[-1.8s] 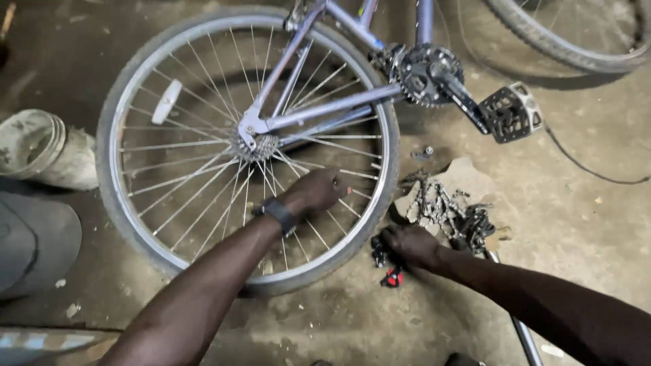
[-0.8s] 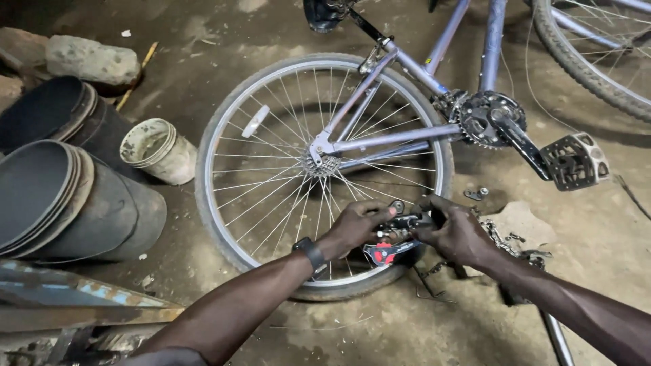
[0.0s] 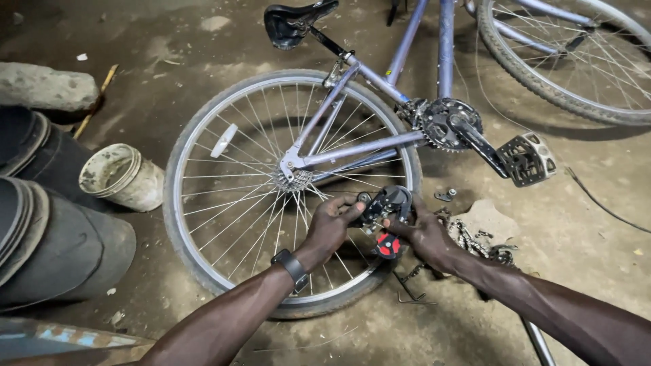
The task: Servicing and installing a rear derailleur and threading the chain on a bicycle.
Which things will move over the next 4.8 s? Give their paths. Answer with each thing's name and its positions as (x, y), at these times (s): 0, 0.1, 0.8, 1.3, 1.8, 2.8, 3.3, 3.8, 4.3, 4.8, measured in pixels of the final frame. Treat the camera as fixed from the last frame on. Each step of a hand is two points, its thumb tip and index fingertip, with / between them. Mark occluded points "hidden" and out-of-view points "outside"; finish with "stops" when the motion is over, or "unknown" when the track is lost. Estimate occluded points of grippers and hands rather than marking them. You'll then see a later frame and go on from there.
black rear derailleur with red pulley: (387, 217) (389, 215) (383, 214) (381, 201) (376, 211) (338, 221) (294, 219) (293, 225) (293, 196) (282, 205)
metal hex key: (406, 288) (406, 288) (406, 288) (406, 288) (406, 288) (387, 279) (350, 193) hidden hidden hidden
left hand: (362, 202)/(362, 199) (362, 203)/(363, 201) (353, 207)/(353, 200) (365, 190)/(363, 177) (369, 187)/(369, 176) (335, 202)/(336, 198) (285, 202)/(284, 201) (283, 208)/(284, 207) (288, 187)/(285, 191) (287, 189)/(286, 192)
right hand: (382, 224)/(394, 201) (383, 223)/(393, 200) (373, 227)/(379, 193) (392, 204)/(392, 185) (422, 257)/(422, 258) (400, 306)/(392, 294) (343, 217)/(337, 200) (302, 199)/(300, 195) (293, 200)/(295, 184) (285, 203)/(291, 188)

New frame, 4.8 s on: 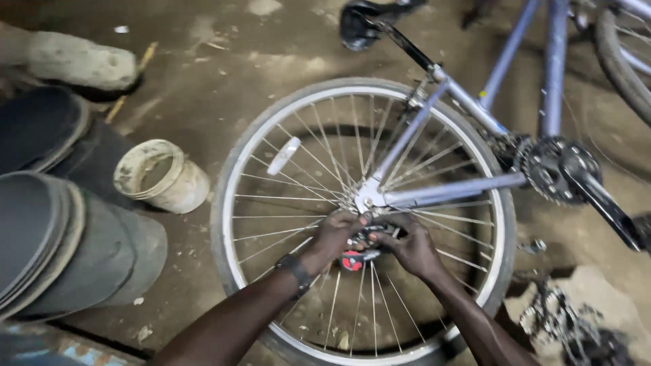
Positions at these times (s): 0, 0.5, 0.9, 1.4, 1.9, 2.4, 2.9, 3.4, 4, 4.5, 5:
black rear derailleur with red pulley: (364, 244) (370, 243) (375, 243) (377, 241) (378, 240) (373, 242) (368, 246) (375, 244) (374, 246) (379, 244) (380, 241)
metal hex key: hidden (396, 224) (380, 233) (375, 230) (370, 238) (365, 247) (360, 256) (357, 248) (367, 212) (377, 238) (375, 230)
left hand: (368, 221)/(361, 222) (362, 224)/(363, 221) (366, 224)/(368, 224) (366, 223)/(367, 223) (366, 222)/(367, 224) (364, 215)/(363, 219) (364, 220)/(367, 218) (353, 219)/(363, 220) (366, 231)/(365, 220) stops
right hand: (368, 241)/(374, 222) (409, 213)/(395, 209) (390, 219)/(385, 213) (384, 218)/(382, 218) (385, 220)/(380, 219) (378, 221)/(377, 217) (366, 222)/(367, 218) (370, 226)/(370, 221) (373, 215)/(372, 184) (384, 222)/(372, 211) (377, 221)/(379, 204)

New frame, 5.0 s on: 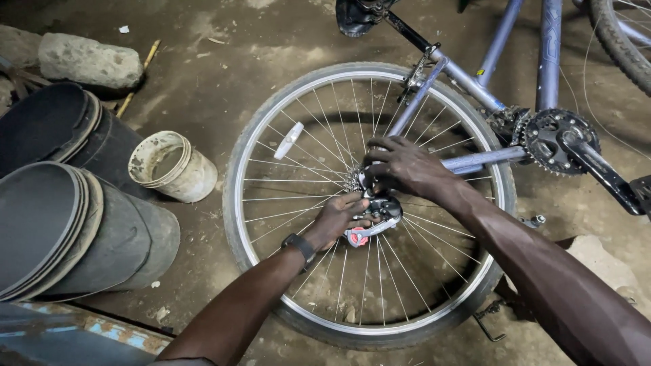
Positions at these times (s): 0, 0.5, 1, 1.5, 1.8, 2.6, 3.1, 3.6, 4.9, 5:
metal hex key: (366, 187) (359, 185) (351, 182) (343, 180) (386, 157) (399, 180) (371, 187) hidden (366, 192) (366, 192)
left hand: (365, 204)/(366, 198) (366, 200)/(365, 195) (368, 200)/(369, 193) (363, 201)/(360, 194) (360, 199)/(364, 193) (367, 199)/(365, 199) (376, 197)/(377, 197) (379, 205)/(374, 196) (372, 209)/(370, 197) (372, 209)/(369, 197)
right hand: (373, 192)/(375, 178) (372, 190)/(371, 187) (359, 184)/(356, 185) (365, 181)/(362, 172) (390, 167)/(391, 159) (397, 181)/(394, 168) (380, 187)/(378, 185) (380, 187)/(381, 186) (380, 193)/(379, 192) (379, 194)/(379, 193)

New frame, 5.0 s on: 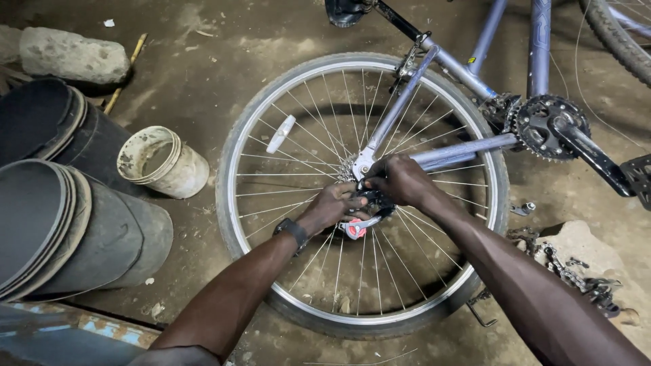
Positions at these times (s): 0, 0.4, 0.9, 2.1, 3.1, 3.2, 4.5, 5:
black rear derailleur with red pulley: (370, 206) (375, 203) (374, 205) (370, 206) (367, 210) (368, 209) (372, 221) (375, 232)
metal hex key: (360, 185) (383, 174) (380, 177) (404, 212) hidden hidden hidden hidden
left hand: (366, 202)/(363, 190) (364, 204)/(363, 191) (359, 208)/(361, 191) (364, 184)/(360, 191) (361, 191)/(355, 190) (361, 190)/(354, 191) (365, 190)/(356, 194) (364, 198)/(355, 201)
right hand: (373, 187)/(373, 186) (385, 172)/(387, 173) (394, 179)/(394, 173) (395, 216)/(398, 216) (365, 218)/(369, 233) (363, 218)/(367, 233) (378, 246)/(382, 244) (380, 258)/(379, 247)

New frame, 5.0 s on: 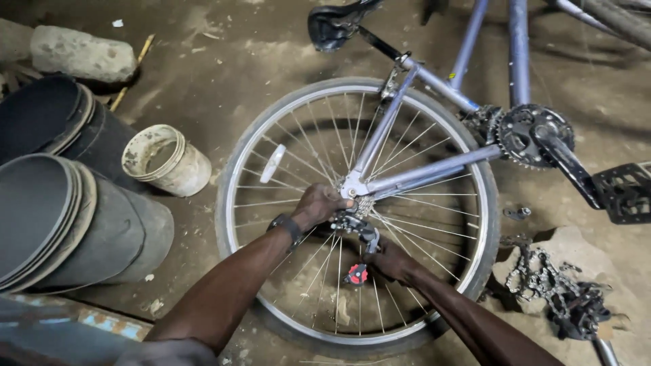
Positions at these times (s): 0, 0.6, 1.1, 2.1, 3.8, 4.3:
black rear derailleur with red pulley: (358, 236) (353, 242) (353, 231) (365, 136) stops
lavender bicycle: (480, 112) (465, 112) (460, 113) (458, 110) (411, 137) (412, 126)
left hand: (350, 203)/(342, 205) (338, 215)/(330, 215) (341, 219)/(333, 222) (362, 184)/(348, 164) (473, 148)/(465, 140) (469, 115)/(445, 115)
right hand: (365, 261)/(365, 250) (352, 268)/(356, 260) (352, 251)/(357, 246) (419, 229)/(414, 228) (627, 52)/(622, 51) outside

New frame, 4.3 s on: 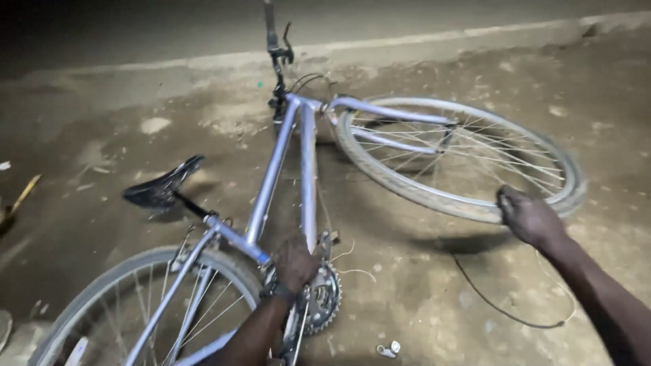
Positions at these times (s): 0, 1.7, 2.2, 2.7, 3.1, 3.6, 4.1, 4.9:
metal hex key: hidden hidden hidden hidden hidden (205, 320) (166, 326) (165, 329)
lavender bicycle: (271, 263) (322, 235) (332, 233) (338, 237) (364, 228) stops
left hand: (322, 250)/(305, 246) (270, 282)/(271, 279) (283, 281)/(279, 277) (270, 295)/(283, 287) (200, 303)/(213, 296) (136, 329)/(140, 312) (141, 333)/(147, 314) (135, 330)/(149, 310)

